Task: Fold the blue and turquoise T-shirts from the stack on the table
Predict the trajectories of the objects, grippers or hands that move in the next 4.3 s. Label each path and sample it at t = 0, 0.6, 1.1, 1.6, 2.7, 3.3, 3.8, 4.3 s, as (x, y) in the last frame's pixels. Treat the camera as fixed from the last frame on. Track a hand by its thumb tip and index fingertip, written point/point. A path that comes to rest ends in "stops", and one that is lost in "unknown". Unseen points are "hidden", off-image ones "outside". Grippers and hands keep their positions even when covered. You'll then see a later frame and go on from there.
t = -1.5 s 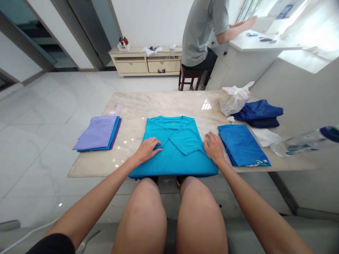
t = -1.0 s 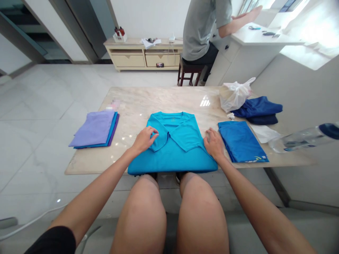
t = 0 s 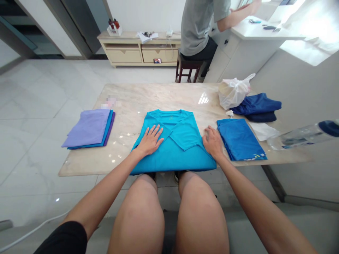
turquoise T-shirt with white print: (173, 141) (172, 142) (170, 142) (166, 143) stops
left hand: (162, 138)/(163, 128) (159, 123)/(157, 114) (150, 146)/(151, 134) (145, 152)/(146, 140) (135, 133)/(135, 130) (147, 127)/(141, 125) (149, 122)/(142, 122) (146, 115)/(143, 114)
right hand: (205, 135)/(204, 129) (205, 136)/(204, 129) (198, 133)/(198, 124) (179, 149)/(178, 138) (191, 131)/(189, 126) (179, 125)/(183, 123) (177, 120)/(182, 119) (181, 114)/(185, 113)

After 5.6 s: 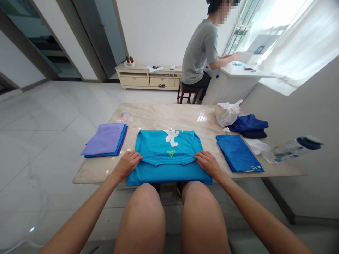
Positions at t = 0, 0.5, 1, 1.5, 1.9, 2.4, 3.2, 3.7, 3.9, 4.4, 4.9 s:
turquoise T-shirt with white print: (169, 155) (170, 157) (170, 160) (169, 157) (169, 145) (169, 141) (166, 155) (165, 155) (166, 156) (163, 159) (153, 160)
left hand: (140, 160)/(143, 161) (140, 162)/(143, 163) (144, 174)/(146, 170) (154, 155)/(152, 145) (155, 142)/(153, 134) (155, 139)/(153, 132) (180, 169)/(175, 169) (199, 179)/(199, 172) (199, 179)/(200, 176) (193, 174)/(191, 174) (141, 168)/(137, 171)
right hand: (196, 159)/(193, 158) (203, 159)/(199, 158) (204, 172)/(199, 170) (187, 155)/(188, 146) (185, 142)/(186, 135) (186, 140)/(187, 133) (201, 143)/(201, 143) (202, 146)/(201, 148) (196, 145)/(198, 149) (188, 139)/(191, 141) (149, 135)/(150, 139)

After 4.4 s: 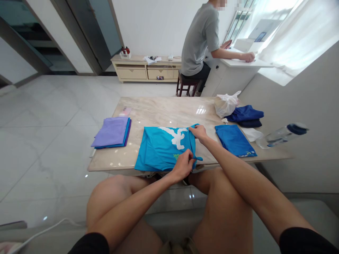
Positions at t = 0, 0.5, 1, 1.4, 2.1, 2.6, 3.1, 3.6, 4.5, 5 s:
turquoise T-shirt with white print: (167, 148) (157, 149) (160, 149) (157, 149) (154, 149) (152, 150) (155, 152) (152, 152) (148, 148) (150, 148)
left hand: (194, 159)/(192, 159) (148, 156)/(144, 159) (148, 158)/(145, 150) (141, 159)/(136, 149) (141, 153)/(136, 154) (141, 159)/(133, 165) (139, 167)/(138, 170) (131, 164)/(131, 163) (148, 151)/(150, 142) (136, 148)/(135, 145)
right hand: (189, 129)/(192, 131) (153, 127)/(154, 130) (157, 131)/(156, 128) (157, 127)/(156, 124) (168, 173)/(167, 173) (161, 149)/(160, 146) (150, 131)/(151, 130) (150, 127)/(150, 125) (162, 128)/(163, 122) (168, 149)/(169, 143)

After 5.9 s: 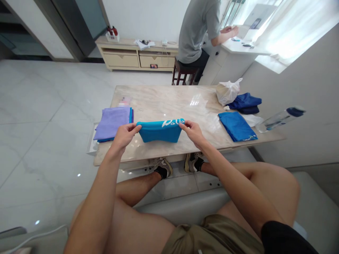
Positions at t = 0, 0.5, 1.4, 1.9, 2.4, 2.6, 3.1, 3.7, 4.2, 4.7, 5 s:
turquoise T-shirt with white print: (160, 131) (164, 132) (165, 139) (164, 139) (163, 140) (163, 141) (166, 142) (163, 142) (226, 119) (278, 134) (259, 115)
left hand: (145, 125)/(142, 128) (141, 126)/(135, 130) (148, 149)/(149, 152) (153, 149)/(151, 153) (151, 146)/(149, 152) (149, 145)/(149, 150) (159, 139)/(159, 133) (153, 140)/(153, 134) (188, 126)/(183, 123) (198, 144)/(190, 146) (199, 144)/(192, 148)
right hand: (178, 124)/(178, 126) (188, 120)/(190, 123) (152, 154)/(152, 152) (155, 146)/(154, 147) (164, 149)/(158, 146) (172, 150)/(168, 140) (182, 136)/(184, 134) (171, 138)/(173, 141) (234, 114)/(232, 116) (298, 123)/(297, 126) (270, 119)/(268, 120)

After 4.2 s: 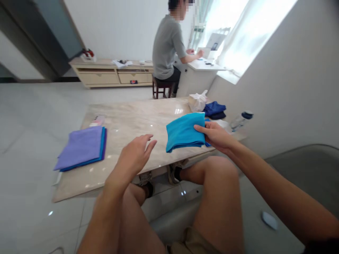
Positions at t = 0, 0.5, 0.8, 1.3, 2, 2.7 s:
turquoise T-shirt with white print: (186, 132) (235, 138) (221, 122) (214, 130) (211, 131) (229, 147)
left hand: (153, 143)/(151, 139) (168, 158)/(163, 160) (169, 158)/(165, 163) (172, 160)/(167, 163) (164, 160)/(163, 163) (160, 205)/(151, 186)
right hand: (190, 127)/(191, 129) (245, 127)/(246, 130) (229, 125)/(228, 126) (226, 138)/(222, 135) (201, 132)/(198, 128) (186, 193)/(190, 173)

